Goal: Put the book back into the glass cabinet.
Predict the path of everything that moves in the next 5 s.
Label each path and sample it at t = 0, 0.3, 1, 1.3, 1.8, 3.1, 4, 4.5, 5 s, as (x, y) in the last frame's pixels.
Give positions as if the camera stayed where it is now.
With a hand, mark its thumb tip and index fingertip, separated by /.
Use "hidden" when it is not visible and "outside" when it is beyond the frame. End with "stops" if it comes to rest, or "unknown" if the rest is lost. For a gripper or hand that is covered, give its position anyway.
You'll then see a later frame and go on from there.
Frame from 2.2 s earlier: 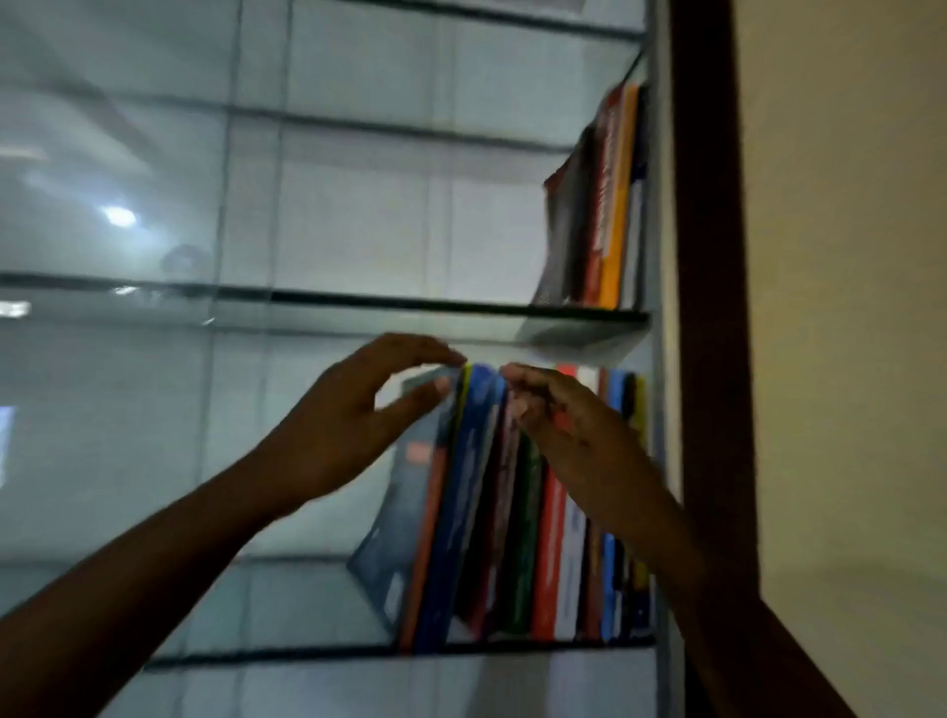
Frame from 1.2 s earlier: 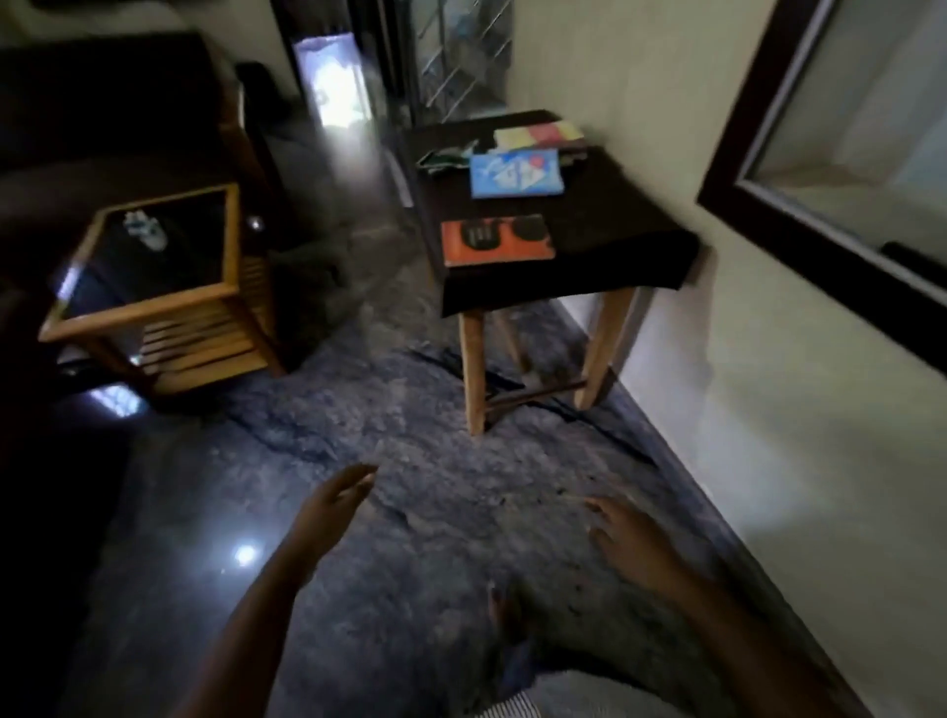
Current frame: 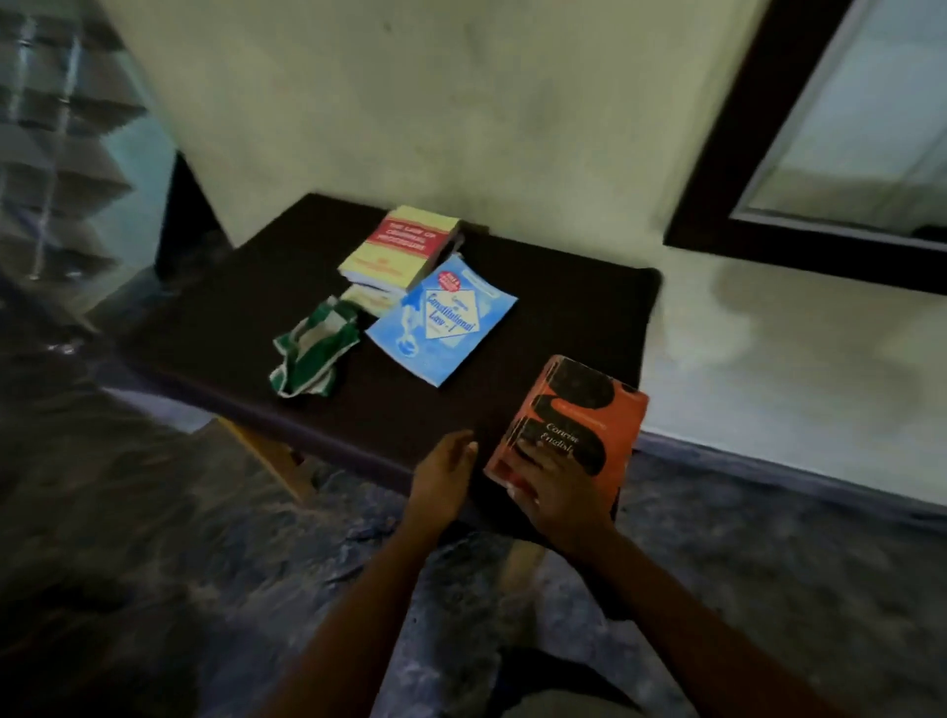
orange and black dictionary: (570, 429) (577, 439) (559, 368) (484, 327) (568, 361) hidden hidden hidden hidden
light blue Constitutional Law book: (441, 320) (441, 320) (446, 323) (449, 327) (523, 351) outside hidden hidden hidden
left hand: (473, 446)/(470, 436) (510, 394)/(524, 437) (405, 317)/(397, 309) (420, 317)/(418, 321) (489, 342)/(508, 314) outside unknown
right hand: (514, 476)/(515, 459) (524, 425)/(552, 402) (526, 377)/(558, 341) (469, 305)/(494, 307) (559, 344)/(595, 333) unknown

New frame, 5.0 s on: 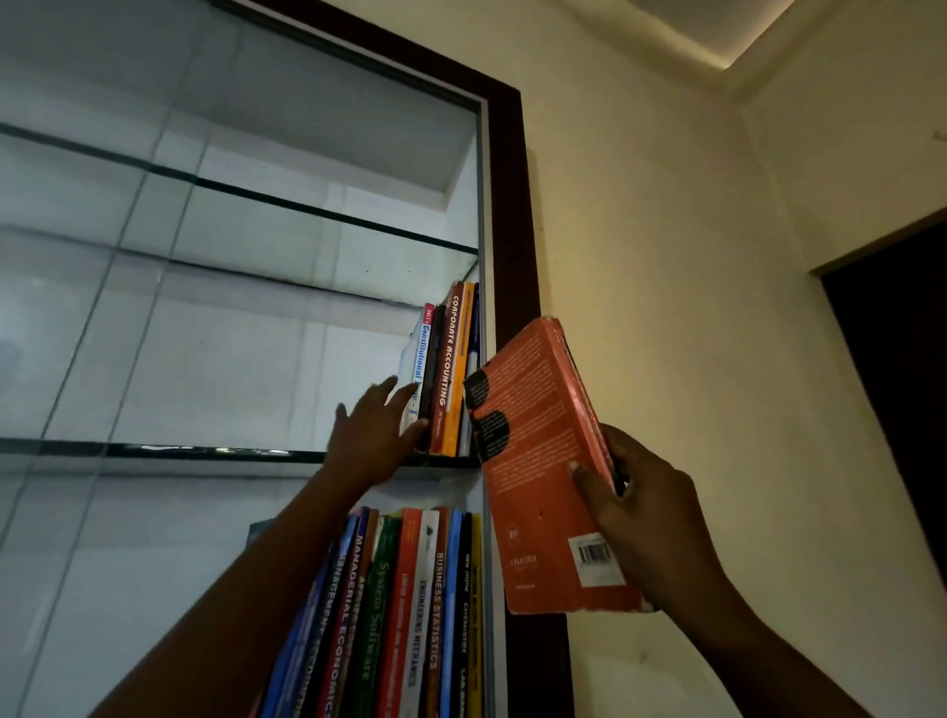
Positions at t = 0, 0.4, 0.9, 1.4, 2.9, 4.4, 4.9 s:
orange and black dictionary: (547, 466) (437, 377) (360, 355) (374, 372) (392, 390) stops
left hand: (422, 412)/(406, 382) (224, 430)/(200, 408) (184, 473)/(172, 435) (289, 439)/(294, 399) outside unknown
right hand: (568, 452)/(563, 423) (459, 369)/(457, 341) (366, 362)/(383, 346) (386, 388)/(398, 384) outside unknown

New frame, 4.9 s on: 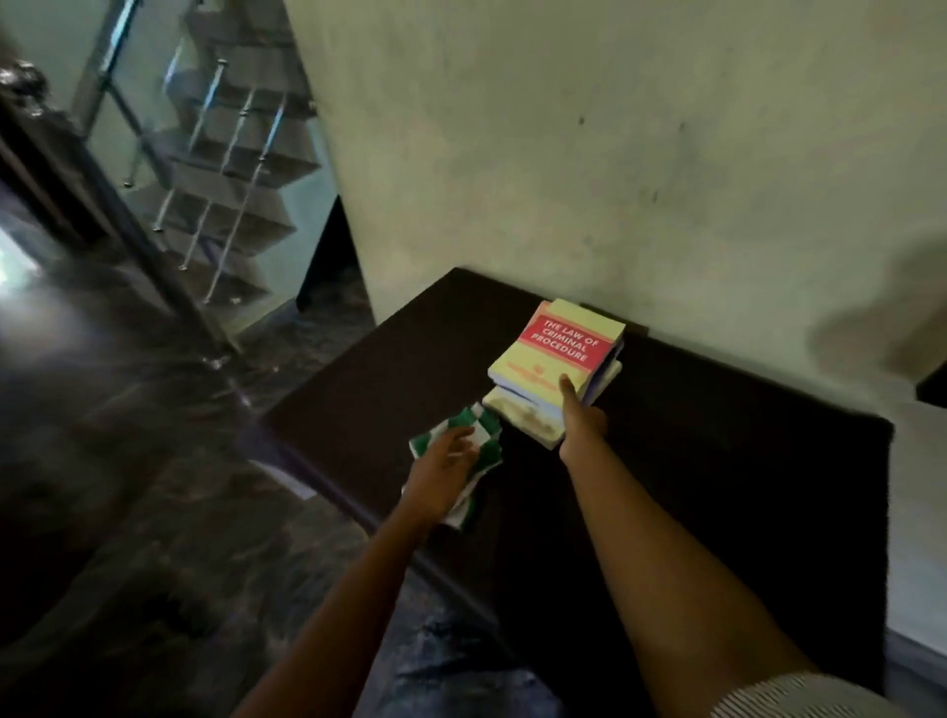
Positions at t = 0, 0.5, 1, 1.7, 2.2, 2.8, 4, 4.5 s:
yellow and red Criminal Procedure book: (558, 352) (569, 356) (557, 336) (609, 369) outside hidden hidden hidden
pink Administrative Law book: hidden (521, 336) (536, 333) (575, 333) (938, 583) hidden hidden hidden
left hand: (471, 450)/(472, 433) (490, 364)/(494, 357) (538, 361)/(526, 355) (555, 334)/(579, 305) (857, 552)/(917, 488) unknown
right hand: (561, 376)/(577, 413) (587, 395)/(589, 413) (526, 392)/(576, 362) (622, 417)/(658, 417) outside unknown

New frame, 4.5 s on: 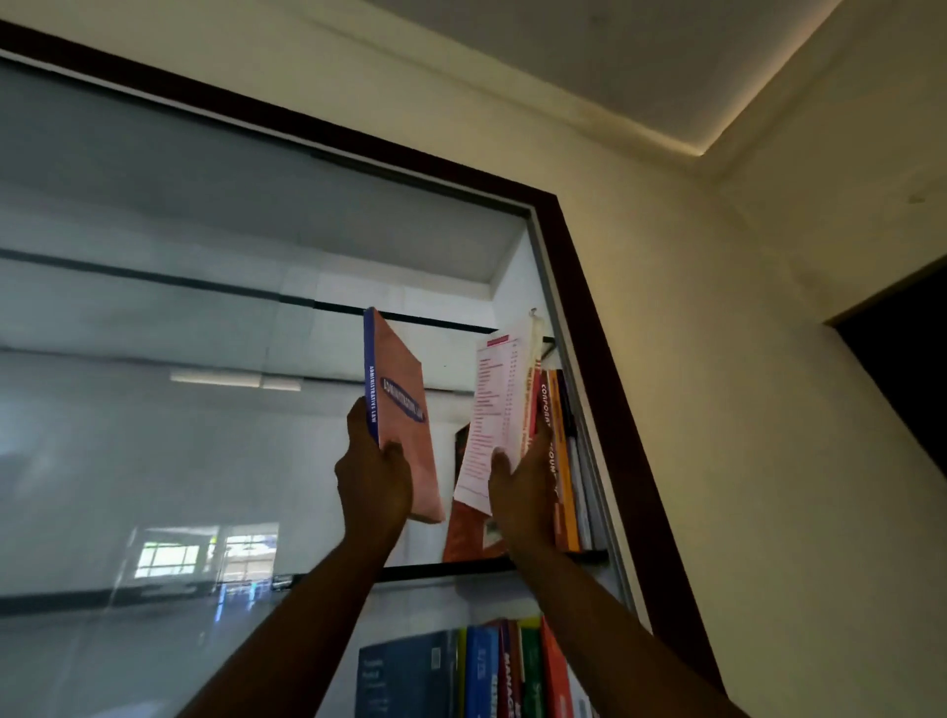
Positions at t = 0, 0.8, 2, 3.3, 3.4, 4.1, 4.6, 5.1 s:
yellow and red Criminal Procedure book: (500, 415) (486, 468) (494, 465) stops
pink Administrative Law book: (402, 415) (416, 457) (482, 466) stops
left hand: (389, 434)/(363, 397) (410, 468)/(388, 441) (472, 555)/(464, 521) unknown
right hand: (492, 452)/(530, 413) (468, 494)/(505, 441) (508, 587)/(491, 559) unknown

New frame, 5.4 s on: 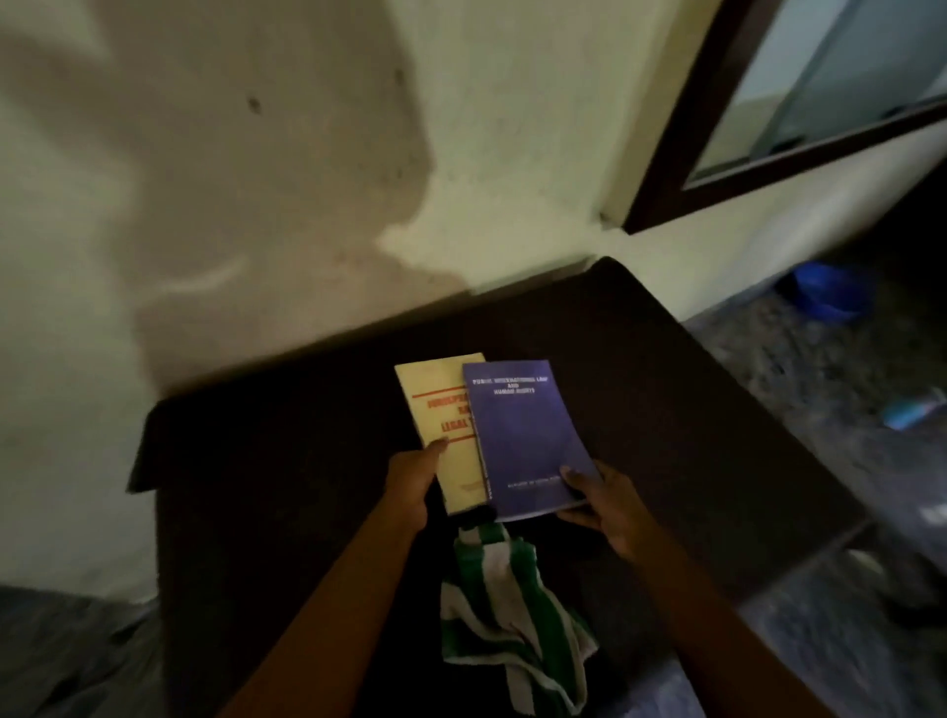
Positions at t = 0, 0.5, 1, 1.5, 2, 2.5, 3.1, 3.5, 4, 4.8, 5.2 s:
purple Public International Law book: (528, 437) (744, 484) outside outside outside outside outside outside outside outside outside
pale yellow Jurisprudence book: (445, 422) (652, 436) outside outside outside outside outside outside outside outside outside
left hand: (455, 445)/(446, 444) (647, 449)/(642, 430) outside outside outside outside outside outside outside outside outside
right hand: (565, 470)/(566, 464) (785, 544)/(781, 532) outside outside outside outside outside outside outside outside outside

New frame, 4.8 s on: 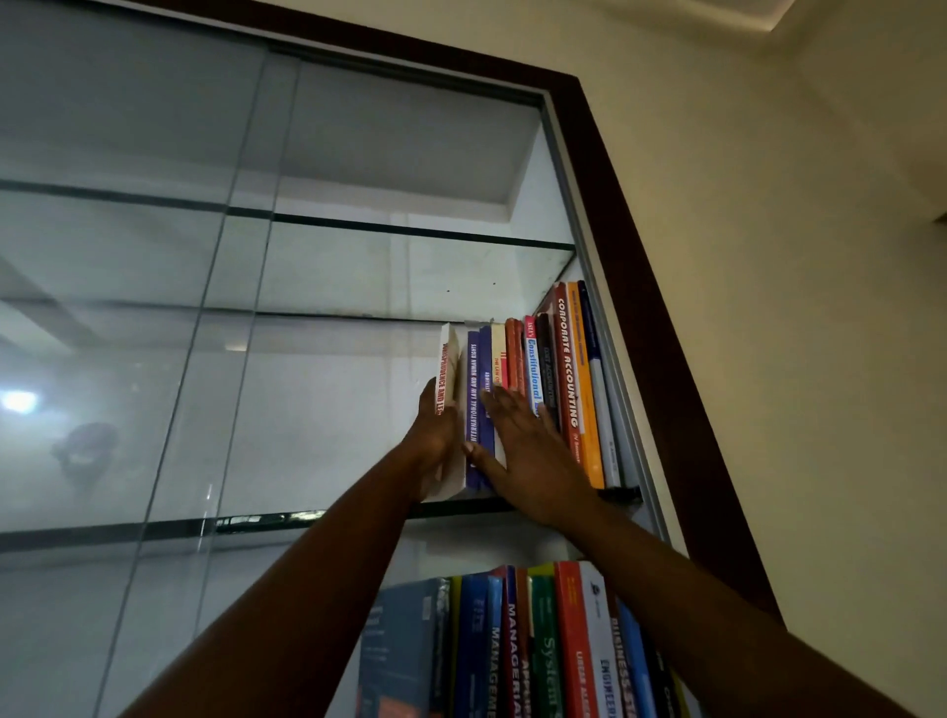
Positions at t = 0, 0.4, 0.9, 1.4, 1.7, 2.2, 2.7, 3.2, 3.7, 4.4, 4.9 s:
pink Administrative Law book: (485, 378) (485, 378) (485, 378) (485, 378) (485, 378) (485, 378) (485, 378) (485, 378) (485, 378) (464, 398) (460, 392)
purple Public International Law book: (472, 406) (471, 408) (473, 426) (460, 400) (471, 400) (462, 399) (476, 417) (462, 411) (469, 403) (421, 404) (419, 401)
pale yellow Jurisprudence book: (447, 400) (453, 405) (451, 422) (435, 413) (441, 412) (442, 418) (444, 419) (447, 410) (451, 404) (396, 391) (400, 391)
left hand: (465, 387)/(452, 382) (450, 393)/(446, 405) (428, 403)/(426, 420) (380, 371)/(416, 404) (376, 369)/(416, 402) (402, 375)/(444, 423) (413, 387)/(449, 422) (454, 466)/(446, 451) (473, 465)/(428, 437) (420, 447)/(394, 440) (428, 447)/(397, 429)
right hand: (463, 441)/(479, 383) (485, 416)/(485, 381) (454, 341)/(466, 329) (398, 337)/(431, 326) (430, 360)/(460, 354) (430, 382)/(476, 333) (454, 394)/(478, 345) (486, 459)/(492, 405) (517, 466)/(506, 443) (459, 461)/(482, 427) (469, 425)/(499, 401)

